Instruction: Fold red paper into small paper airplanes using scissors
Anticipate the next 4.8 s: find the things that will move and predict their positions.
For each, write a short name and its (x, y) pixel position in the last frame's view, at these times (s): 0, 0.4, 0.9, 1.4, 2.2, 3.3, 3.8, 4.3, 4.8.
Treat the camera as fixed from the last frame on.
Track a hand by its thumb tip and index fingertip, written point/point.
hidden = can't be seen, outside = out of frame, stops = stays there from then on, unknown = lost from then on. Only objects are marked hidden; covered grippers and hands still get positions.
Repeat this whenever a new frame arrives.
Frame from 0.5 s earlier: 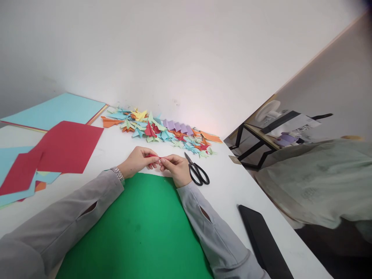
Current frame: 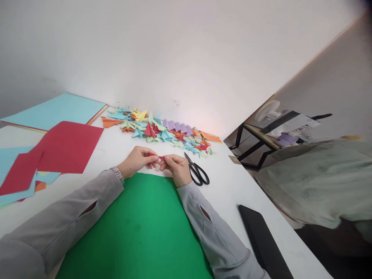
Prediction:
right hand: (164, 156)/(161, 159) (171, 151)/(163, 159) (168, 152)/(164, 160) (163, 156)/(162, 159) (159, 158)/(160, 161) (166, 154)/(165, 158) (160, 160)/(163, 166) (162, 157)/(163, 160) (162, 157)/(165, 165)

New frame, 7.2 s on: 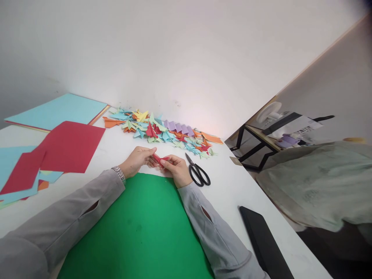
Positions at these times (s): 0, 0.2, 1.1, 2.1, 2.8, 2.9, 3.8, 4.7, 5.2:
left hand: (160, 148)/(159, 160) (163, 155)/(160, 161) (161, 163)/(158, 160) (162, 164)/(159, 162) (162, 158)/(159, 154) (162, 158)/(159, 156) (162, 162)/(159, 161) (161, 154)/(156, 152) (161, 156)/(156, 151)
right hand: (159, 160)/(161, 162) (161, 160)/(163, 163) (160, 159)/(160, 163) (162, 157)/(161, 165) (165, 156)/(159, 158) (163, 158)/(158, 158) (160, 159)/(161, 163) (164, 157)/(168, 153) (165, 156)/(169, 153)

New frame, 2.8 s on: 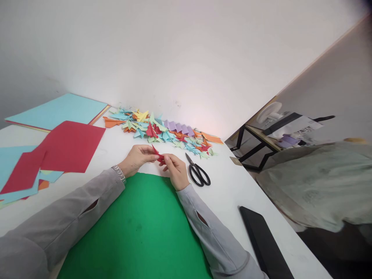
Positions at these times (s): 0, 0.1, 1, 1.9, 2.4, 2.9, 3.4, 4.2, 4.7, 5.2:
right hand: (165, 156)/(159, 158) (163, 157)/(158, 158) (160, 159)/(161, 163) (164, 157)/(168, 152) (165, 156)/(169, 153) (164, 157)/(167, 153) (165, 156)/(166, 151) (166, 155)/(169, 154) (164, 156)/(164, 160) (169, 152)/(167, 162)

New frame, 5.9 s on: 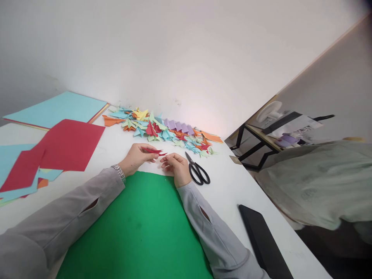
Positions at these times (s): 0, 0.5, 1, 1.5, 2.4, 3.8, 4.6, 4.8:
left hand: (161, 156)/(158, 151) (161, 158)/(159, 153) (163, 157)/(160, 153) (163, 156)/(158, 152) (163, 157)/(158, 153) (160, 152)/(156, 150) (157, 151)/(158, 148) (159, 147)/(157, 152)
right hand: (165, 155)/(165, 160) (164, 160)/(164, 157) (163, 158)/(162, 157) (160, 157)/(160, 159) (159, 159)/(161, 160) (158, 162)/(160, 159) (161, 156)/(163, 156) (159, 158)/(161, 157)

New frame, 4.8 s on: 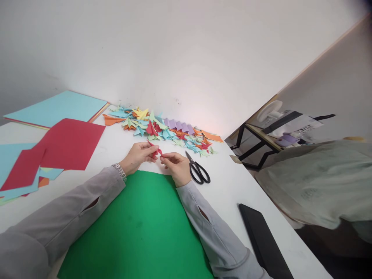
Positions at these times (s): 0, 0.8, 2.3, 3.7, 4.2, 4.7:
left hand: (159, 146)/(158, 151) (162, 153)/(158, 151) stops
right hand: (159, 157)/(162, 156) (164, 153)/(166, 157) (166, 152)/(165, 155) (164, 154)/(164, 152) stops

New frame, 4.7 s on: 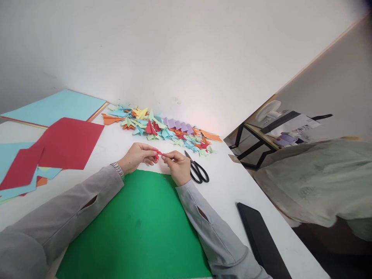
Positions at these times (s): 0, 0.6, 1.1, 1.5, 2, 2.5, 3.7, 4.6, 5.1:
small folded red paper: (158, 154) (159, 154) (160, 153) (160, 154) (161, 155) (161, 152) (161, 149) (160, 150) (163, 147)
right hand: (162, 155)/(162, 157) (163, 154)/(164, 150) (166, 150)/(164, 150) (170, 149)/(167, 151) (169, 150)/(168, 156) (168, 148)/(165, 155) (164, 152)/(162, 155) (159, 152)/(158, 158) (165, 147)/(163, 153)

